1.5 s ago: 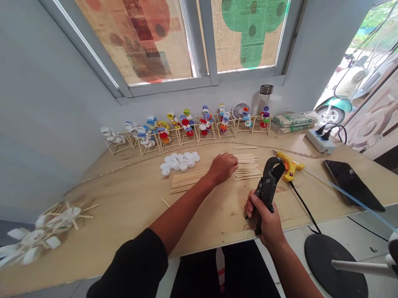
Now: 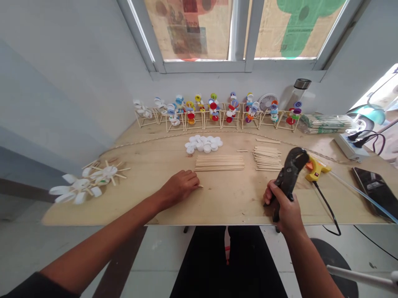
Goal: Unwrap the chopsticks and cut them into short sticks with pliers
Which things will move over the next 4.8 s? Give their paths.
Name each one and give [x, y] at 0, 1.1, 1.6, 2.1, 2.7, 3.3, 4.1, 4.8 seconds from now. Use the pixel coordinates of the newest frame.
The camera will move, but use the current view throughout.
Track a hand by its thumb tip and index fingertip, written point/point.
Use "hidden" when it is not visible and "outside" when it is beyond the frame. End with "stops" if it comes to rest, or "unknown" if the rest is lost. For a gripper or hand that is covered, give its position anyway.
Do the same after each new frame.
black cutting pliers: [287, 180] [242, 175] [240, 172] [237, 172] [247, 170] [246, 170] [247, 165] [248, 164]
short wooden chopstick pieces: [199, 186] [204, 196] [210, 210] [215, 198] [210, 204] [214, 205] [221, 197] [220, 200]
left hand: [198, 185]/[195, 190] [211, 196]/[206, 199] [226, 198]/[223, 202] [229, 194]/[226, 202] [228, 192]/[226, 197] [233, 192]/[230, 199] [230, 198]/[226, 206] [233, 197]/[228, 206]
right hand: [270, 184]/[270, 187] [229, 189]/[231, 194] [226, 189]/[228, 193] [226, 192]/[227, 195] [232, 184]/[233, 184] [232, 185]/[232, 188] [235, 182]/[235, 185] [236, 182]/[236, 184]

